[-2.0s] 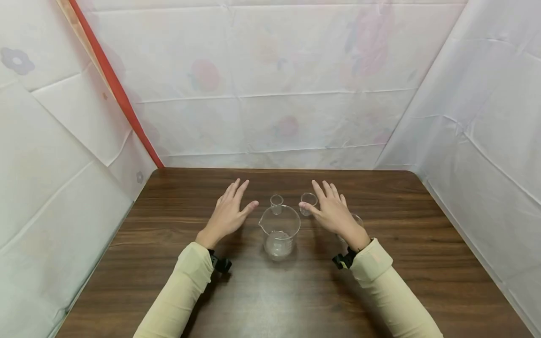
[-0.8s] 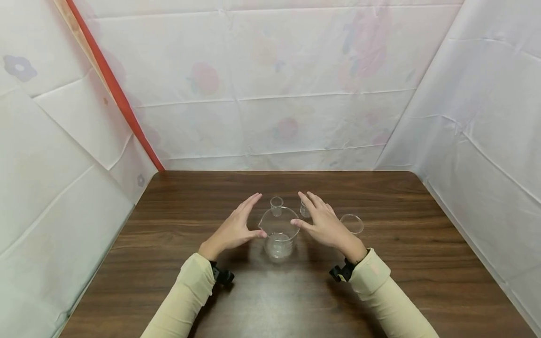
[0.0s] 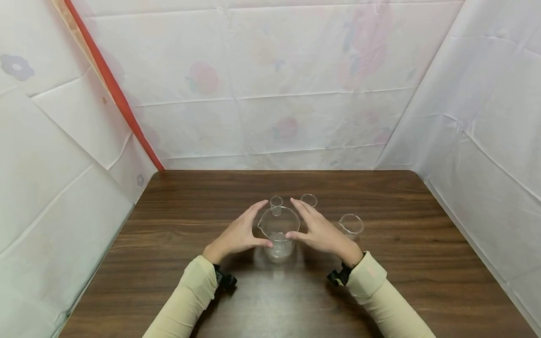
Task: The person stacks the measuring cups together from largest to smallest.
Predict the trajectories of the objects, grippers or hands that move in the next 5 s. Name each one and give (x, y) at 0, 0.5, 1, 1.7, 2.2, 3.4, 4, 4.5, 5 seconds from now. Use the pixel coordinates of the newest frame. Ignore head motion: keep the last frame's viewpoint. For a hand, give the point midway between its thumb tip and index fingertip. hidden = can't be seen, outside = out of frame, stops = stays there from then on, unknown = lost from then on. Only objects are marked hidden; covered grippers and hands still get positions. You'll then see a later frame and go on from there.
large glass beaker: (279, 234) (280, 234) (279, 234) (280, 235) (284, 236) (300, 250) stops
left hand: (263, 224) (267, 228) (269, 230) (271, 229) (274, 230) (291, 245) stops
right hand: (281, 217) (279, 223) (277, 225) (278, 226) (281, 228) (299, 242) stops

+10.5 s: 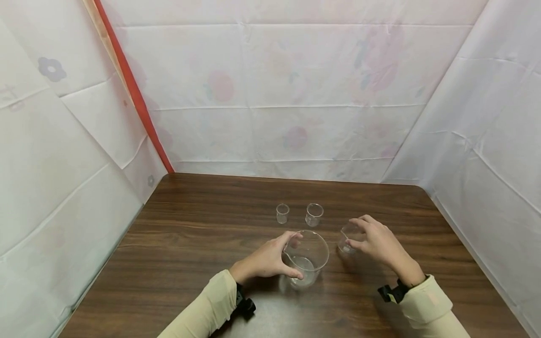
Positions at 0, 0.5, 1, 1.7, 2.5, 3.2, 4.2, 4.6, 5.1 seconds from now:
medium glass beaker: (352, 238) (349, 232) (346, 228) (338, 223) (322, 232) (313, 244) (306, 254) stops
right hand: (342, 233) (339, 227) (334, 224) (325, 220) (309, 229) (297, 243) (295, 254) stops

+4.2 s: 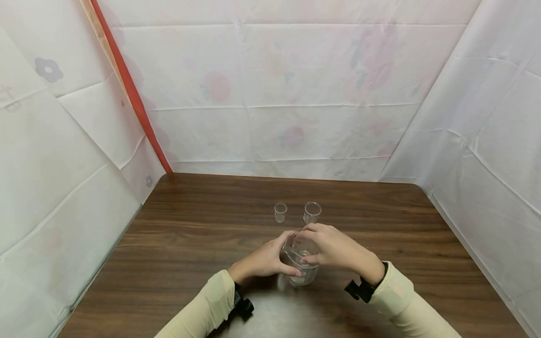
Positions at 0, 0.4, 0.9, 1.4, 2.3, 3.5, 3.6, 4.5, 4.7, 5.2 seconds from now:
right hand: (292, 252) (292, 253) (291, 255) (289, 257) (290, 258) (287, 255) (287, 254) (286, 249) (288, 245) (290, 236)

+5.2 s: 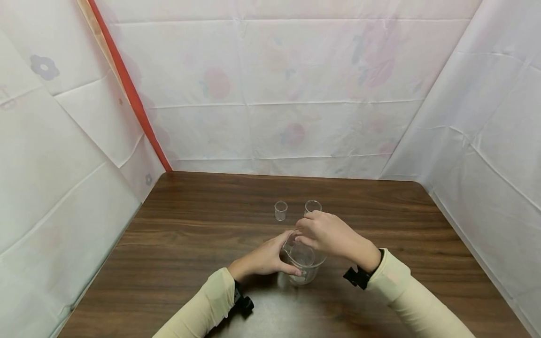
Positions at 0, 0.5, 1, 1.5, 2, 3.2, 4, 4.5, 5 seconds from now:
right hand: (291, 235) (292, 229) (294, 223) (295, 217) (298, 213) (302, 208) stops

